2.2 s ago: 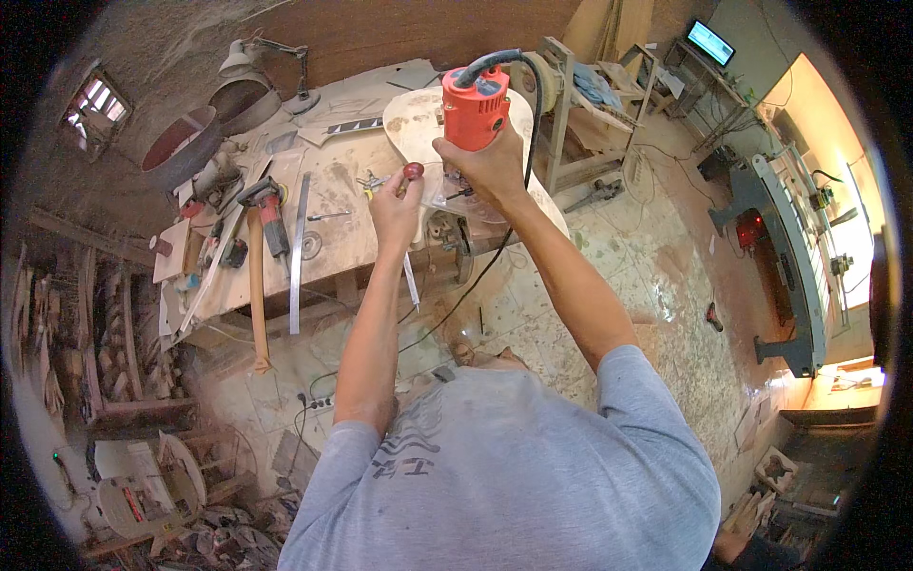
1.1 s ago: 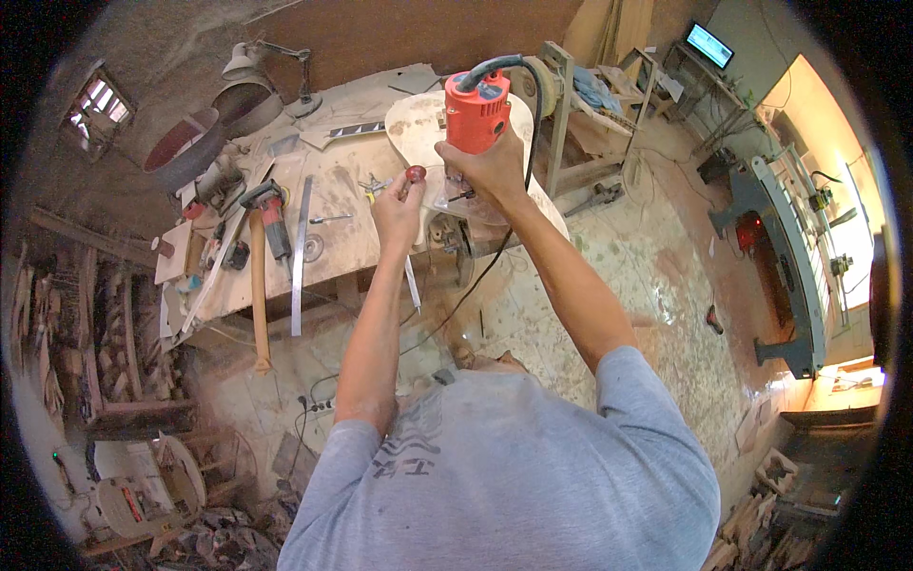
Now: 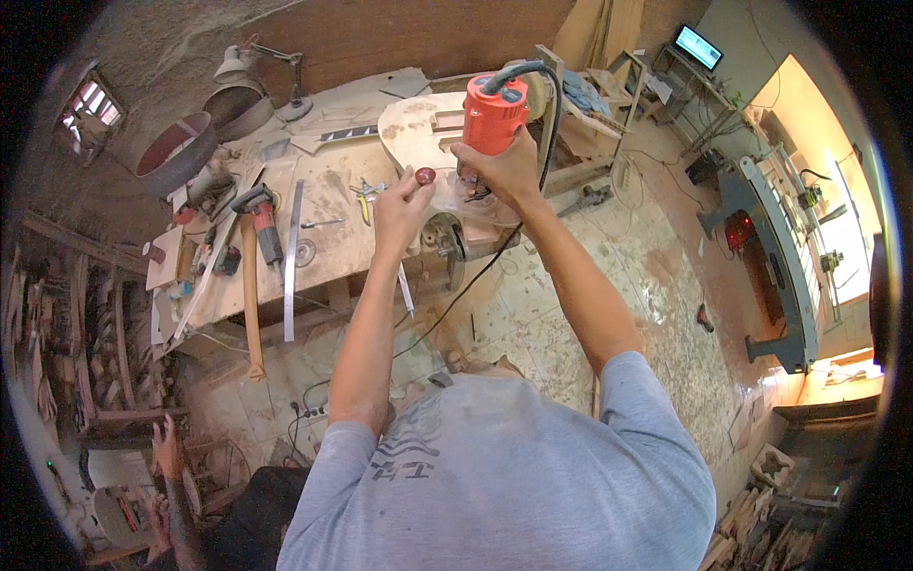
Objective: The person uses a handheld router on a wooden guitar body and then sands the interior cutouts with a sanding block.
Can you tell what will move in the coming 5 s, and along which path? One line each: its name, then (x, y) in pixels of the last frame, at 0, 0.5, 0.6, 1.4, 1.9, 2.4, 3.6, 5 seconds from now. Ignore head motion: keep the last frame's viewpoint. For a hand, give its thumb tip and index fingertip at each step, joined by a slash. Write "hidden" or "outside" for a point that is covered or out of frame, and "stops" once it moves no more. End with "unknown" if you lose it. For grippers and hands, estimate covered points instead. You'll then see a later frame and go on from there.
orange handheld router with clear base: (491, 127) (506, 128) (508, 129) (519, 142) (523, 149) (529, 155) (535, 163) (518, 134)
left hand: (432, 187)/(425, 172) (445, 191)/(436, 175) (449, 192)/(436, 174) (450, 199)/(448, 183) (456, 200)/(452, 187) (456, 201)/(457, 184) (460, 206)/(459, 189) (452, 177)/(450, 162)
right hand: (452, 148)/(484, 116) (470, 146)/(497, 119) (473, 147)/(498, 120) (478, 163)/(513, 130) (482, 168)/(515, 143) (483, 173)/(519, 149) (487, 178)/(523, 156) (479, 145)/(510, 128)

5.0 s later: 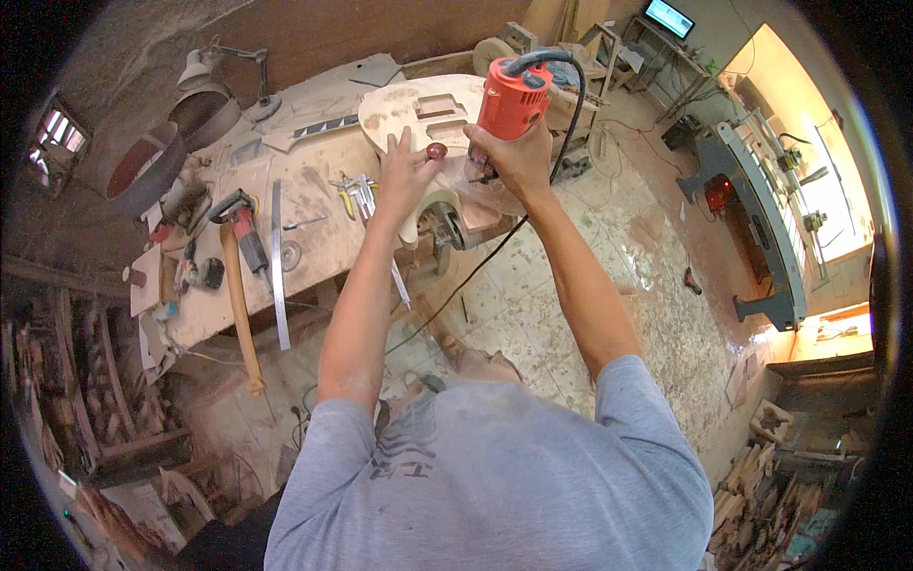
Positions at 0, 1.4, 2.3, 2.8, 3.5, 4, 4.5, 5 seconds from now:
orange handheld router with clear base: (508, 114) (503, 115) (483, 115) (480, 114) (481, 115) (473, 116) (471, 115) (490, 114)
left hand: (440, 163)/(436, 148) (437, 166)/(429, 149) (422, 165)/(417, 150) (420, 166)/(408, 147) (419, 166)/(409, 148) (416, 165)/(406, 148) (416, 166)/(407, 155) (425, 169)/(419, 152)
right hand: (471, 129)/(502, 109) (463, 132)/(498, 103) (439, 132)/(479, 105) (437, 135)/(469, 113) (437, 131)/(471, 108) (432, 133)/(463, 113) (429, 134)/(462, 111) (451, 134)/(474, 117)

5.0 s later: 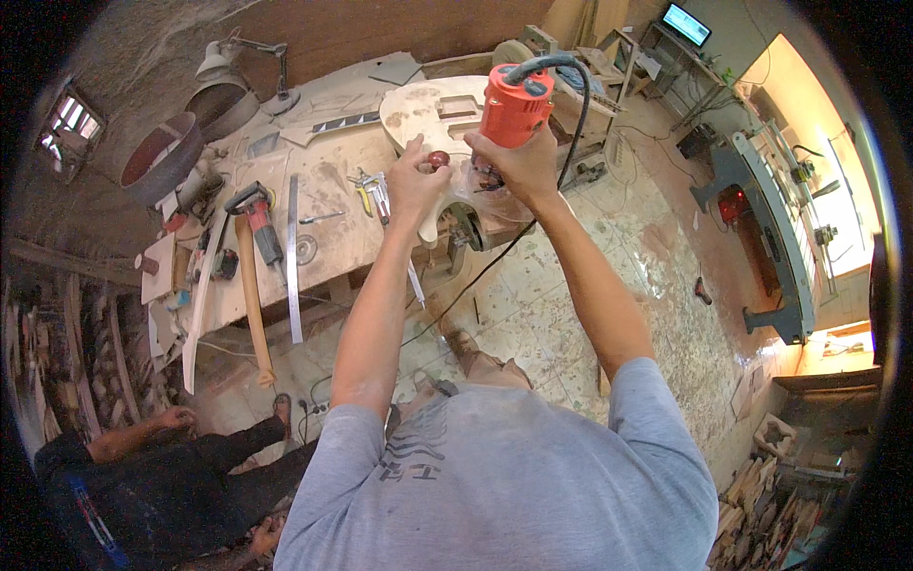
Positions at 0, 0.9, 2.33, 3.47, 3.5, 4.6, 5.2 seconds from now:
orange handheld router with clear base: (512, 117) (556, 157) (554, 157) (489, 138) (487, 136) (449, 137) (423, 156)
left hand: (445, 169)/(440, 152) (471, 195)/(474, 175) (475, 194)/(476, 173) (444, 184)/(443, 165) (442, 185)/(440, 166) (433, 217)/(421, 203) (435, 235)/(413, 223)
right hand: (473, 136)/(496, 119) (505, 173)/(540, 147) (505, 169)/(534, 156) (537, 222)/(546, 195) (537, 222)/(545, 194) (520, 177)/(506, 159) (504, 174)/(487, 156)

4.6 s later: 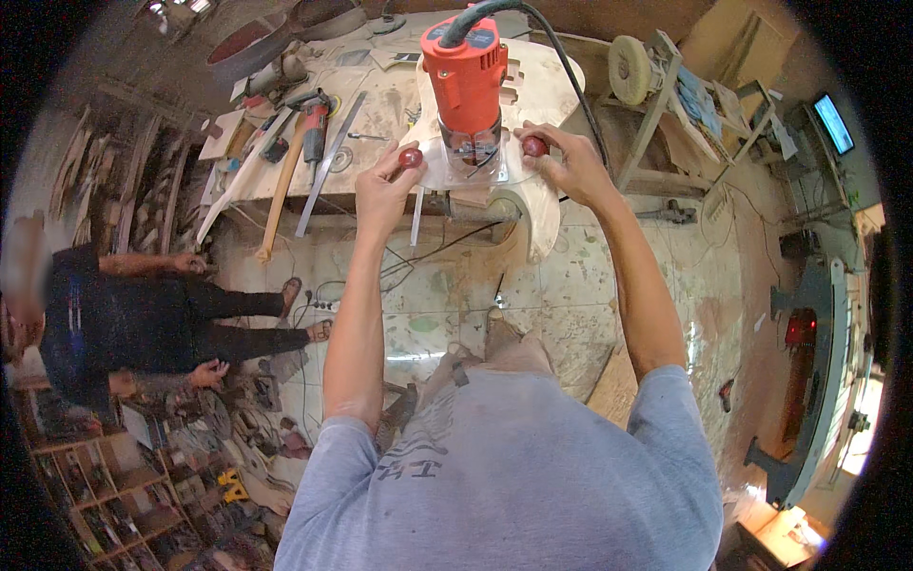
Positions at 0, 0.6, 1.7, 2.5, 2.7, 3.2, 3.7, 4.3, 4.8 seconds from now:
orange handheld router with clear base: (466, 94) (428, 105) (424, 109) (439, 115) (425, 109) (434, 117) (433, 115) (441, 113) (447, 118)
left hand: (420, 167)/(419, 150) (412, 184)/(399, 166) (417, 200)/(406, 189) (437, 225)/(423, 216) (418, 214)/(407, 204) (436, 229)/(423, 221) (428, 228)/(414, 220) (444, 237)/(430, 229) (452, 245)/(437, 237)
right hand: (535, 161)/(528, 137) (515, 150)/(503, 125) (504, 149)/(487, 126) (511, 158)/(487, 137) stops

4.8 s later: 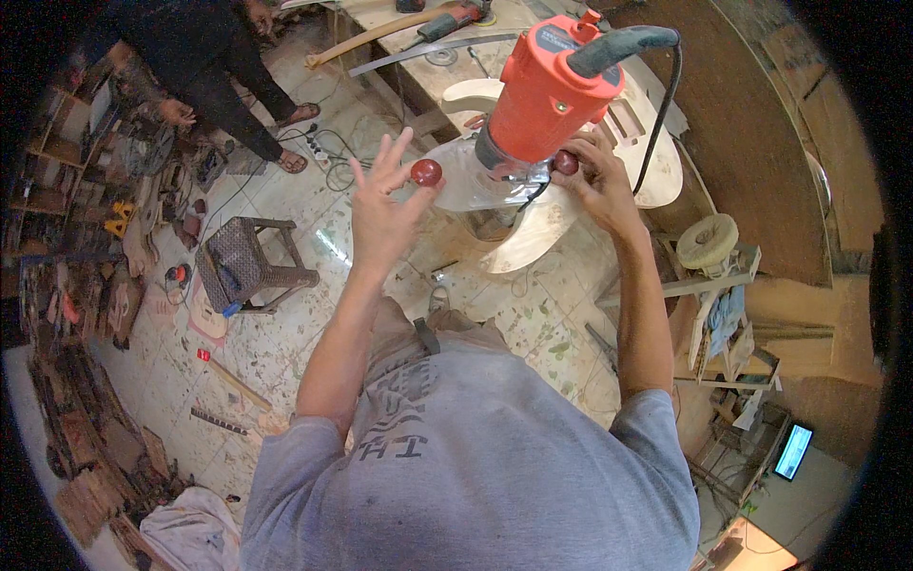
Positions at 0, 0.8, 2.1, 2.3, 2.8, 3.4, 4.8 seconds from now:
orange handheld router with clear base: (546, 101) (538, 94) (521, 79) (519, 77) (518, 70) (536, 81) (550, 90)
left hand: (439, 189)/(435, 172) (434, 181)/(430, 165) (429, 164)/(426, 147) (426, 162)/(424, 147) (423, 152)/(422, 135) (434, 157)/(432, 140) (442, 167)/(436, 153)
right hand: (552, 181)/(553, 147) (549, 174)/(548, 138) (544, 168)/(545, 132) (541, 166)/(543, 133) (537, 158)/(539, 125) (546, 162)/(547, 131) (550, 164)/(552, 132)

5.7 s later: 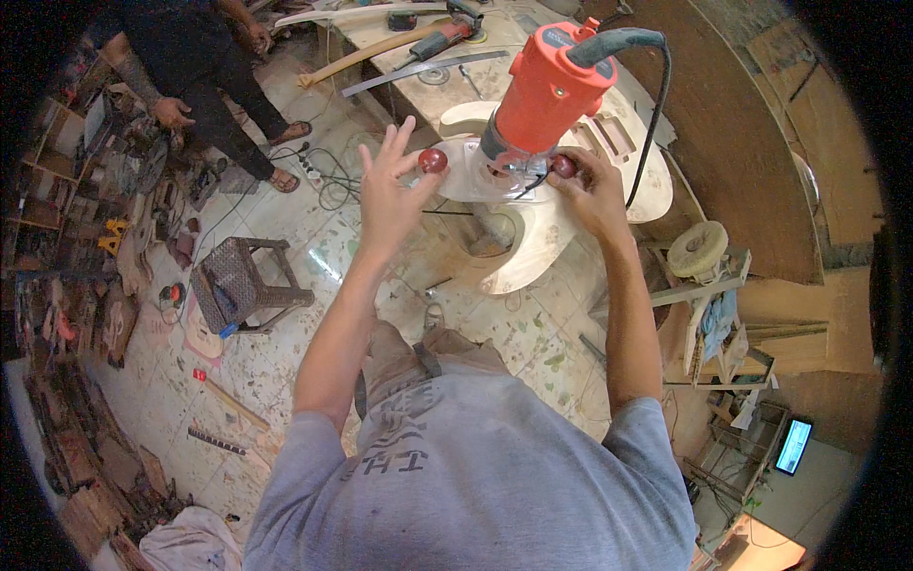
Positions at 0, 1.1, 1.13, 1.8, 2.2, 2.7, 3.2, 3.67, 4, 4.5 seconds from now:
orange handheld router with clear base: (546, 100) (522, 102) (522, 102) (542, 108) (549, 99) (559, 104) (561, 95) (565, 95) (558, 94) (547, 95)
left hand: (445, 173)/(440, 157) (430, 184)/(427, 167) (429, 184)/(426, 166) (438, 191)/(438, 173) (449, 166)/(447, 149) (453, 171)/(450, 153) (458, 156)/(455, 137) (465, 152)/(462, 134) (456, 157)/(455, 141) (450, 163)/(443, 138)
right hand: (549, 182)/(551, 150) (538, 179)/(539, 148) (536, 180)/(538, 148) (547, 185)/(549, 154) (553, 181)/(556, 153) (560, 186)/(566, 159) (563, 178)/(568, 153) (570, 176)/(572, 151) (563, 174)/(565, 149) (557, 174)/(560, 149)

